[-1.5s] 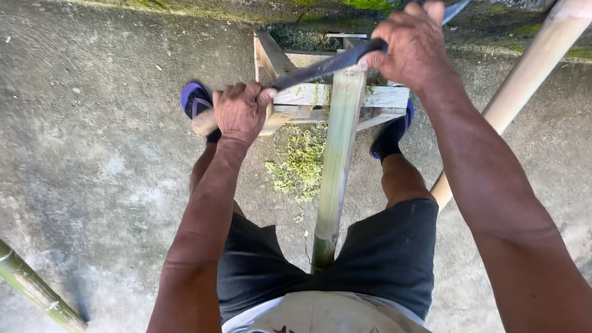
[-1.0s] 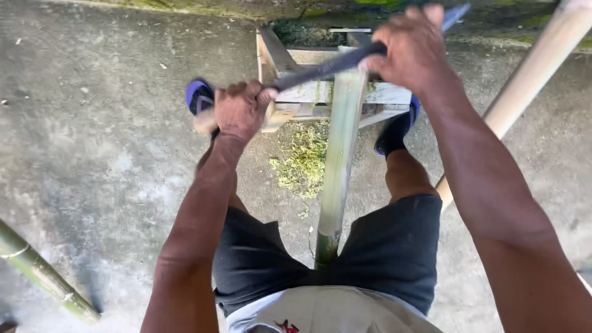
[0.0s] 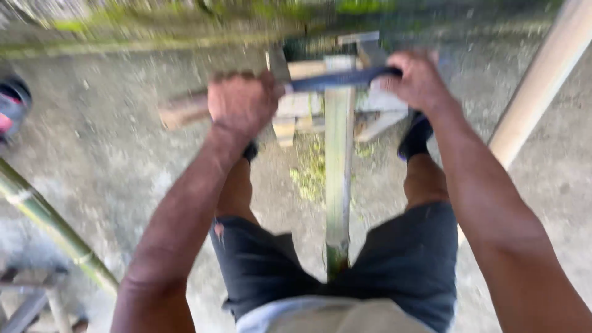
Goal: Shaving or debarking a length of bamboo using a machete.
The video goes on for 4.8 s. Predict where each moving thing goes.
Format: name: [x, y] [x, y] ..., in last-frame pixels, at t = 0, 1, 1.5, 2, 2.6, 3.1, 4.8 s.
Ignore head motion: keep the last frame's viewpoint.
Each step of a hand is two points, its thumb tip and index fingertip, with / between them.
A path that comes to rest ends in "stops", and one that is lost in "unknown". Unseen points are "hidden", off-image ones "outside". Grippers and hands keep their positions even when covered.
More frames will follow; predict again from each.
machete with wooden handle: [313, 83] [328, 76] [314, 141] [322, 114] [330, 202] [324, 249] [311, 119]
left hand: [290, 85]/[263, 86] [278, 88]/[264, 88] [279, 141]/[263, 142] [290, 130]/[266, 129] [300, 220]/[278, 216] [303, 265]/[283, 259] [280, 120]/[267, 124]
right hand: [375, 83]/[386, 71] [366, 85]/[386, 75] [362, 149]/[378, 136] [376, 114]/[388, 93] [371, 202]/[384, 188] [367, 250]/[379, 238] unknown

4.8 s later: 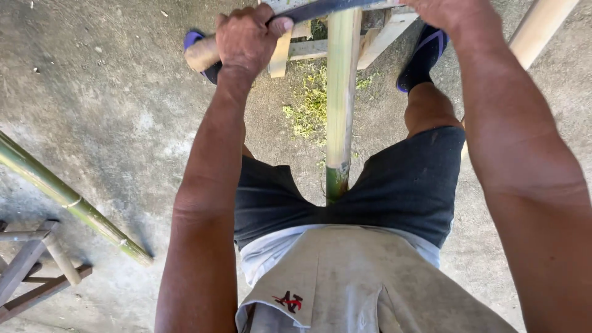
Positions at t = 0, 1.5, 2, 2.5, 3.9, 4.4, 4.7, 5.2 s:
machete with wooden handle: [319, 8] [317, 53] [200, 64] [330, 82] [320, 151] [326, 88] [327, 11] outside
left hand: [282, 11]/[266, 20] [293, 74]/[269, 77] unknown

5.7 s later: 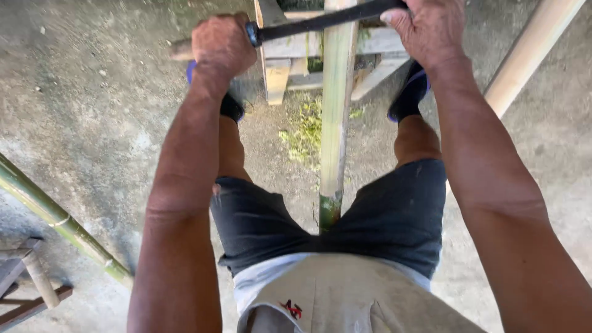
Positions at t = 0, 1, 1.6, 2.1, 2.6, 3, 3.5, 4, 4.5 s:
machete with wooden handle: [321, 21] [323, 41] [327, 41] [324, 36] [323, 22] [326, 34] [329, 20] [309, 48] [319, 19]
left hand: [240, 40]/[244, 31] [258, 49]/[252, 38] [255, 68]/[254, 53] [254, 63]/[253, 52] [249, 53]/[239, 46] [248, 72]/[239, 60] [250, 48]/[248, 32] [244, 63]/[242, 55] [243, 52]/[244, 42]

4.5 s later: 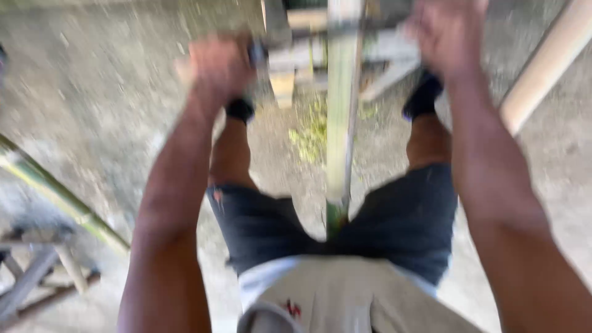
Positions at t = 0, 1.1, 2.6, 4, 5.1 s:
machete with wooden handle: [324, 35] [277, 100] [291, 183] [301, 119] [305, 148]
short, partly shaved bamboo pole: [341, 120] [341, 120] [341, 159] [342, 121] [342, 107]
left hand: [247, 70]/[247, 60] [300, 160]/[295, 152] [312, 233]/[304, 224] [318, 193]/[311, 185] [316, 208]/[306, 201]
right hand: [400, 55]/[406, 48] [333, 75]/[324, 44] [337, 236]/[344, 213] [324, 195]/[340, 183] unknown

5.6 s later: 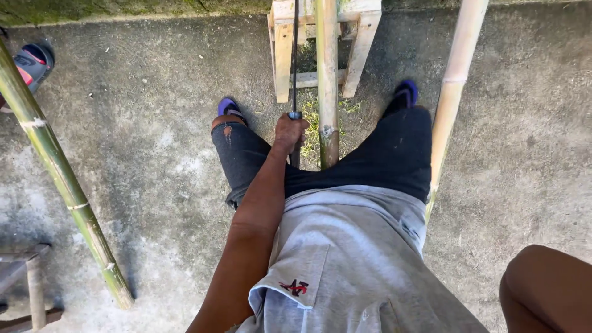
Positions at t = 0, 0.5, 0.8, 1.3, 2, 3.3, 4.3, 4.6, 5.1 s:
machete with wooden handle: [295, 72] [294, 50] [281, 30] outside outside outside outside outside outside
short, partly shaved bamboo pole: [327, 81] [327, 81] [327, 81] [316, 73] [317, 71] [318, 60] [315, 55] [315, 53] [316, 47]
left hand: [308, 124]/[301, 122] [307, 109]/[302, 105] [281, 71]/[273, 66] [250, 13]/[246, 3] outside outside outside outside outside

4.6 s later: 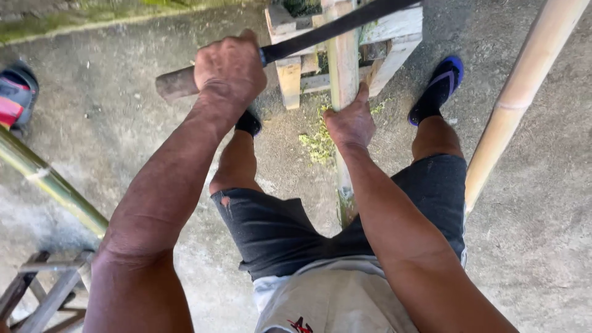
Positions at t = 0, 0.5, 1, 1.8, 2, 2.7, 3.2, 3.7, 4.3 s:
machete with wooden handle: [303, 41] [293, 67] [294, 48] [321, 40] [309, 40] [321, 20] [322, 10] [314, 19] [325, 8]
short, partly shaved bamboo pole: [345, 99] [348, 97] [348, 106] [346, 109] [344, 109] [347, 114] stops
left hand: [245, 67]/[240, 54] [235, 79]/[227, 74] [265, 89]/[253, 75] [266, 74]/[264, 61] [261, 65]/[257, 58] [260, 57]/[252, 54] [264, 26]/[251, 29] [259, 18]/[247, 12] [262, 33]/[254, 22]
right hand: [330, 110]/[370, 80] [332, 111]/[372, 80] [331, 119]/[340, 92] [329, 121]/[341, 98] [328, 120]/[341, 97] outside outside outside outside

